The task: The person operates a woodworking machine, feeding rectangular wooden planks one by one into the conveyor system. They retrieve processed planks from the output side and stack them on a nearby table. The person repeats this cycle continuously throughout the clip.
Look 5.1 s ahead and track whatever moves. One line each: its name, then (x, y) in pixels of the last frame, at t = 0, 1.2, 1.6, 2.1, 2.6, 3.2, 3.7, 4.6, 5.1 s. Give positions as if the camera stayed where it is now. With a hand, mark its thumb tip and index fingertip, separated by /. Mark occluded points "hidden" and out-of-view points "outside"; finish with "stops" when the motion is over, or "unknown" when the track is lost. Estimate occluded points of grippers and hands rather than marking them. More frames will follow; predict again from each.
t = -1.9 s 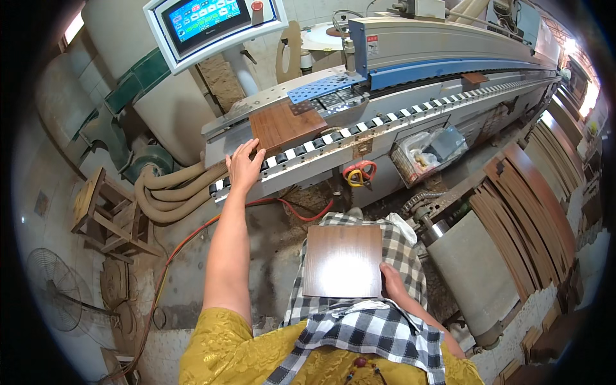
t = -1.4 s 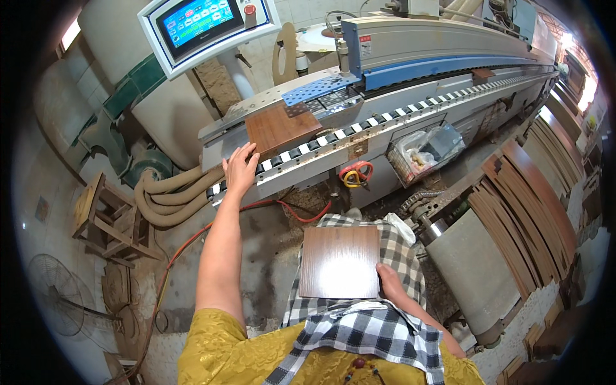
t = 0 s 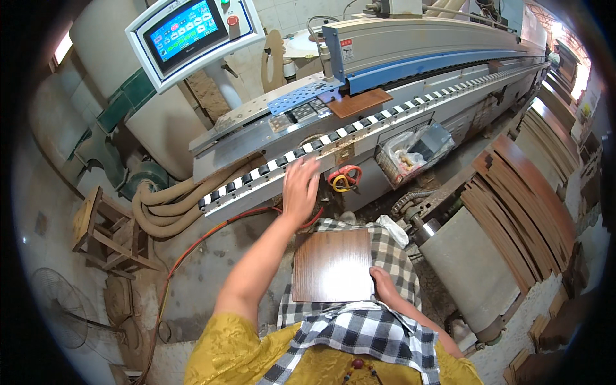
square brown wooden panel: (332, 265) (250, 171) (257, 142) (259, 141) (259, 141) (284, 128) (336, 109) (448, 70) (448, 70)
square brown wooden panel: hidden (335, 265) (335, 266) (335, 266) (335, 265) (333, 265) (334, 265) (330, 264) (287, 205)
left hand: (316, 177)/(317, 165) (250, 177)/(236, 168) (255, 164)/(244, 157) (250, 164)/(244, 156) (248, 164)/(245, 156) (262, 156)/(258, 149) (314, 131)/(310, 124) (291, 271)/(291, 273) (246, 222)/(252, 222)

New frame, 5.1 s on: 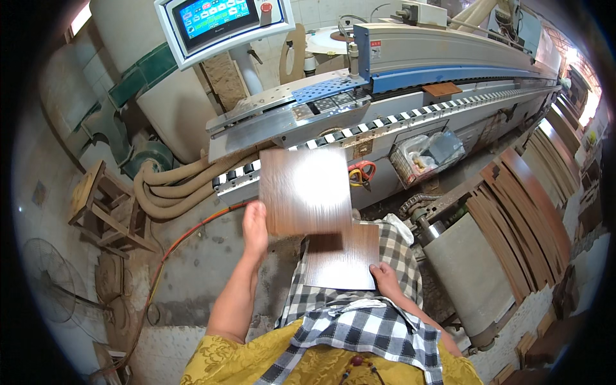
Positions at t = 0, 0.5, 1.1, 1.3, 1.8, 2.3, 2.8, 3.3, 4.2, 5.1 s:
square brown wooden panel: (305, 191) (289, 123) (291, 115) (294, 115) (309, 111) (344, 101) (502, 92) stops
square brown wooden panel: (342, 257) (342, 256) (343, 256) (342, 256) (341, 256) (340, 257) (342, 254) (359, 221) (301, 125) (292, 123)
left hand: (260, 205)/(266, 205) (270, 157)/(259, 145) (264, 150)/(257, 142) (262, 151)/(259, 143) (265, 149)/(261, 141) (302, 135)/(296, 127) (333, 126)/(328, 107) (307, 206)/(304, 186) (287, 150)/(275, 138) (273, 144)/(267, 136)
right hand: (371, 265)/(369, 270) (371, 266)/(369, 270) (371, 267)/(369, 270) (371, 266)/(368, 270) (370, 266)/(367, 270) (369, 269)/(366, 269) (369, 274)/(369, 259) (386, 258)/(383, 240) (374, 234)/(375, 220) (379, 276)/(384, 258)

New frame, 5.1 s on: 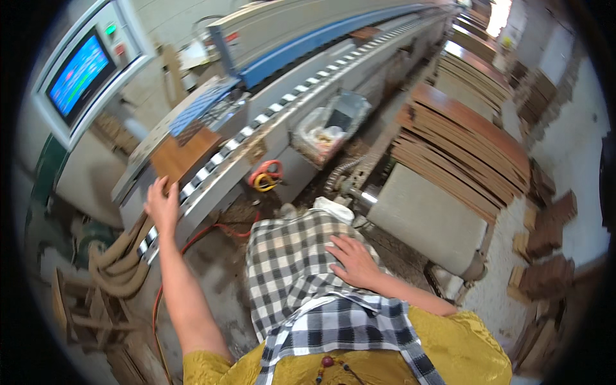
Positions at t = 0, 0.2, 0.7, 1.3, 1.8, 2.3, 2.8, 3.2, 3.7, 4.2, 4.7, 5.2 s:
square brown wooden panel: (184, 154) (186, 152) (186, 150) (210, 131) (251, 100) (292, 75) (292, 75) hidden hidden hidden hidden hidden
long brown wooden plank: (476, 125) (476, 125) (476, 125) (476, 125) (476, 125) (476, 125) (476, 125) (471, 111) (464, 108) (458, 118) (463, 145) (461, 162)
bundle of long brown planks: hidden hidden hidden (465, 141) (465, 141) (465, 141) (465, 141) (462, 148) (463, 148) (448, 166) (453, 173) (453, 186)
stack of long brown planks: (455, 167) (455, 167) (455, 167) (455, 167) (455, 167) (455, 167) (455, 163) (451, 169) (452, 169) (437, 193) stops
left hand: (174, 186)/(166, 180) (174, 184)/(166, 179) (175, 183)/(167, 178) (199, 157)/(189, 155) (238, 117)/(229, 111) (390, 158)/(381, 148) (401, 153)/(398, 151) (397, 160)/(393, 150) (396, 164)/(395, 159) (373, 186)/(377, 178) (402, 107)/(401, 123) (397, 138)/(397, 140)
right hand: (333, 266)/(330, 247) (334, 266)/(330, 247) (335, 266)/(331, 247) (338, 264)/(334, 248) (454, 235)/(450, 231) (515, 210)/(510, 209) unknown

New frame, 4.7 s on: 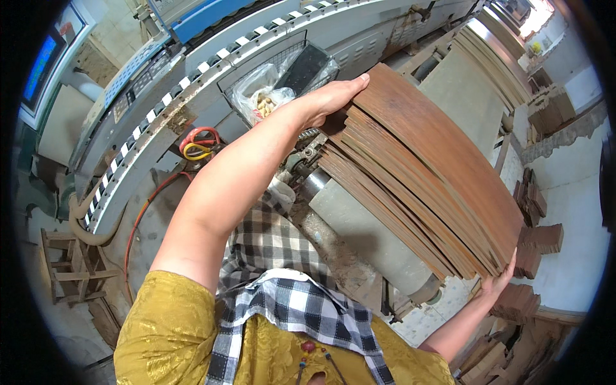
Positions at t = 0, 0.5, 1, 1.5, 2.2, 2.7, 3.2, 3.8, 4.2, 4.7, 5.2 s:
long brown wooden plank: (448, 156) (436, 177) (405, 217) (236, 274) (168, 315) (191, 299) (158, 304) (97, 315) (91, 226) (65, 220) (125, 144)
long brown wooden plank: hidden hidden hidden hidden hidden hidden hidden (149, 306) (149, 306) (149, 306) (206, 280)
bundle of long brown planks: (428, 178) (421, 200) (392, 245) (245, 289) (208, 292) (228, 277) (204, 283) (161, 314) stops
left hand: (370, 78)/(370, 98) (345, 126)/(352, 123) (303, 186)/(317, 176) (172, 228)/(189, 214) (133, 258)/(147, 247) (141, 270)/(153, 256) (145, 270)/(141, 252) (117, 233)/(115, 213) (136, 155)/(148, 151) (160, 158)/(147, 147) (194, 121)/(175, 111)
right hand: (518, 254)/(512, 239) (518, 263)/(506, 248) (498, 296)/(490, 279) (446, 278)/(445, 243) (367, 229)/(374, 215) (342, 220)/(339, 203) (365, 251)/(363, 233) (346, 247)/(345, 223) (282, 218)/(287, 194) (200, 203)/(200, 210) (341, 239)/(341, 223)

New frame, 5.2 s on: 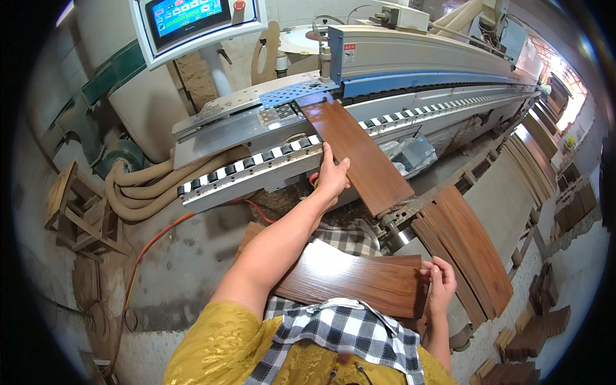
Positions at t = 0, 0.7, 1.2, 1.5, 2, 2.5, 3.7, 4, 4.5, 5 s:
long brown wooden plank: (356, 149) (504, 110) stops
long brown wooden plank: (342, 277) (350, 278) (372, 260) (354, 205) (267, 183) (274, 180) (354, 155) (380, 147) (496, 118) (496, 118)
long brown wooden plank: hidden hidden (321, 287) (321, 287) (321, 287) (338, 276) (358, 279) (375, 286) (378, 228) (296, 185)
left hand: (347, 160)/(324, 145) (301, 219)/(299, 201) (262, 229)/(258, 214) (310, 224)/(310, 213) (278, 198)/(255, 184) (274, 193)/(259, 176) (346, 164)/(325, 148) (371, 153)/(351, 140) (326, 216)/(334, 226) (293, 205)/(292, 197)
right hand: (434, 268)/(433, 259) (435, 293)/(433, 284) (461, 292)/(454, 284) (432, 259)/(429, 249) (339, 248)/(327, 245) (419, 290)/(430, 277) (443, 284)/(438, 286) (455, 300)/(446, 296) (455, 278)/(444, 271) (349, 247)/(335, 245)

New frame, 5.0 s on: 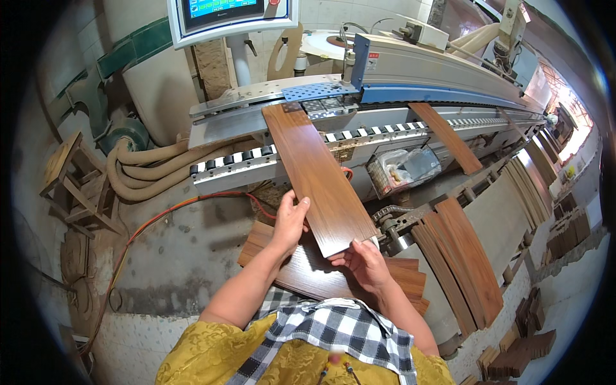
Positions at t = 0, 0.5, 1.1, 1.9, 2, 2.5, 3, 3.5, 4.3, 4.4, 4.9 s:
long brown wooden plank: (318, 175) (317, 162) (321, 161) (351, 157) (355, 156) (386, 152) (477, 130) stops
long brown wooden plank: (337, 278) (339, 277) (350, 280) (361, 285) (361, 285) (364, 287) (378, 220) (330, 171) (323, 161) stops
long brown wooden plank: hidden hidden hidden hidden hidden hidden (345, 276) (345, 276) (355, 282) (355, 282) (362, 286)
left hand: (307, 197)/(305, 190) (303, 180)/(289, 162) (305, 180)/(288, 163) (336, 172)/(317, 155) (340, 171)/(321, 155) (374, 163)/(355, 147) (373, 234)/(369, 249) (329, 198)/(329, 196) (310, 181)/(296, 164) stops
right hand: (357, 242)/(343, 240) (386, 282)/(395, 263) (419, 306)/(435, 298) (433, 302)/(425, 298) (432, 303)/(425, 298) (435, 303)/(426, 299) (443, 280)/(434, 274) (369, 230)/(358, 231) (423, 300)/(438, 290) (428, 308)/(431, 305) (430, 308)/(423, 304)

